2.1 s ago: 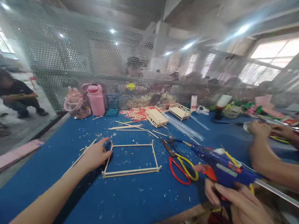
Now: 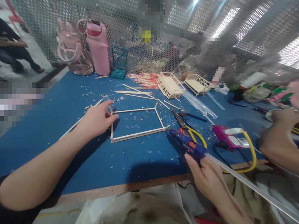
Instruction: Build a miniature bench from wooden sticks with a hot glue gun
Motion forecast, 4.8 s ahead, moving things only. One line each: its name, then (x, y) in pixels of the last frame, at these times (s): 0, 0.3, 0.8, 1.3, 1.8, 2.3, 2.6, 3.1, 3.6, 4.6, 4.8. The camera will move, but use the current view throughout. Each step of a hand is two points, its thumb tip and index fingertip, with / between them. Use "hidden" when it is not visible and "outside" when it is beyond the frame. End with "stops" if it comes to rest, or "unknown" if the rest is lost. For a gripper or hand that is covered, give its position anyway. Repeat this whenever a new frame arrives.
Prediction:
blue hot glue gun: (189, 145) (189, 145) (192, 147) (172, 157) (138, 154) (135, 155) (136, 153) (144, 150) (136, 155) (187, 152) (184, 149)
right hand: (187, 156)/(182, 146) (187, 155)/(182, 146) (189, 158)/(184, 149) (168, 170)/(162, 155) (142, 167)/(137, 158) (142, 165)/(136, 156) (142, 163)/(139, 158) (146, 160)/(142, 158) (141, 165)/(137, 160) (187, 161)/(184, 148) (186, 159)/(182, 144)

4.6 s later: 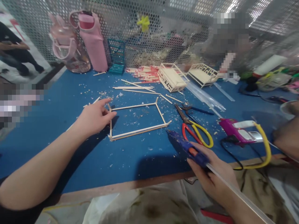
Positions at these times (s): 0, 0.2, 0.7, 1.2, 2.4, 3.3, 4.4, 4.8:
blue hot glue gun: (189, 149) (185, 146) (202, 140) (185, 62) (180, 72) stops
rectangular wooden stick frame: (137, 119) (136, 119) (134, 121) (131, 117) (139, 101) (146, 101) (140, 105) (140, 105)
left hand: (116, 112)/(111, 100) (116, 111)/(110, 99) (115, 109)/(109, 100) (111, 107)/(106, 100) (110, 99)/(101, 88) (108, 100)/(107, 99) (115, 110)/(115, 114) (116, 111)/(114, 115)
right hand: (190, 158)/(187, 144) (189, 155)/(184, 140) (203, 145)/(203, 131) (182, 69)/(185, 64) (166, 101)/(167, 98) (170, 101)/(170, 103) (164, 109)/(164, 111) (169, 115)/(171, 116)

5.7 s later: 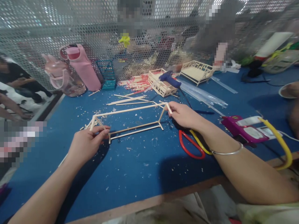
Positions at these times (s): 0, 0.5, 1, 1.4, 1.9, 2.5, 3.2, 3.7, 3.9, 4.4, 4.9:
rectangular wooden stick frame: (132, 120) (132, 120) (132, 121) (133, 121) (134, 124) (131, 119) (132, 119) (127, 116) (129, 118) (131, 117) (132, 117)
left hand: (108, 130)/(109, 134) (107, 131)/(109, 136) (106, 129)/(108, 132) (106, 130)/(110, 133) (103, 130)/(107, 135) (102, 129)/(106, 131) (103, 128)/(106, 132) (99, 127)/(103, 133) (100, 127)/(102, 133) (104, 130)/(107, 130) (107, 130)/(110, 130)
right hand: (171, 113)/(167, 115) (170, 119)/(157, 117) (154, 122)/(155, 121) (154, 123)/(157, 124) (155, 123)/(156, 125) (168, 110)/(165, 108) (157, 120)/(157, 121) (195, 82)/(190, 93) (203, 81)/(202, 82) (169, 108)/(169, 103) (171, 111)/(169, 111)

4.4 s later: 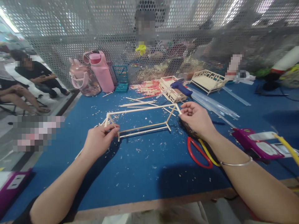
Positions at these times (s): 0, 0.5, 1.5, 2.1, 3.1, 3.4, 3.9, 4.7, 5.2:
rectangular wooden stick frame: (143, 119) (144, 119) (134, 109) (132, 104) (135, 106) (135, 107) (139, 109) (135, 106) (136, 107)
left hand: (118, 129)/(119, 129) (120, 130)/(121, 130) (111, 123)/(113, 123) (108, 123)/(112, 124) (110, 122)/(113, 124) stops
right hand: (180, 114)/(181, 109) (182, 117)/(179, 116) (156, 125)/(152, 124) (146, 123)/(144, 123) (137, 133)/(137, 134) (139, 133)/(139, 137) (141, 132)/(139, 135) (141, 129)/(138, 130) (145, 123)/(141, 124)

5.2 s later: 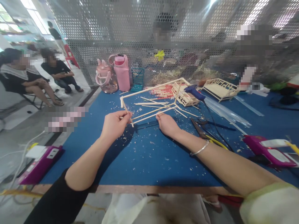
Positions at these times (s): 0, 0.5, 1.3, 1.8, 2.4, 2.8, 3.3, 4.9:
rectangular wooden stick frame: (154, 102) (158, 108) (162, 114) (170, 105) (165, 108) (163, 108) (164, 108) (165, 140)
left hand: (131, 114)/(132, 115) (135, 117)/(136, 119) (141, 120)/(140, 122) (141, 120)/(140, 109) (140, 114)/(139, 117) (142, 113)/(139, 118) (142, 112)/(138, 117) (123, 136)/(119, 132)
right hand: (158, 118)/(154, 120) (189, 127)/(190, 126) (185, 117)/(184, 120) (191, 113)/(192, 117) (191, 115)/(193, 121) (188, 113)/(193, 119) (192, 111)/(191, 116) (207, 146)/(204, 138)

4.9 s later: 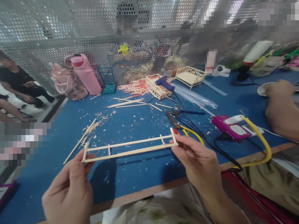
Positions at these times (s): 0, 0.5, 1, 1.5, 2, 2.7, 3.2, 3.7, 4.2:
rectangular wooden stick frame: (131, 149) (131, 148) (124, 105) (128, 111) (127, 112) (130, 111) (125, 110) (126, 111) (130, 115)
left hand: (80, 158)/(80, 151) (86, 161)/(83, 152) (82, 113)/(82, 107) (86, 126)/(87, 119) (89, 127)/(84, 117) (89, 125)/(88, 118) (90, 124)/(86, 116) (89, 123)/(88, 118) (85, 112)/(93, 117)
right hand: (172, 145)/(169, 137) (170, 144)/(168, 137) (169, 104)/(161, 94) (158, 113)/(157, 102) (156, 115)/(157, 101) (157, 115)/(156, 101) (157, 114)/(155, 98) (159, 110)/(157, 98) (159, 101)/(159, 111)

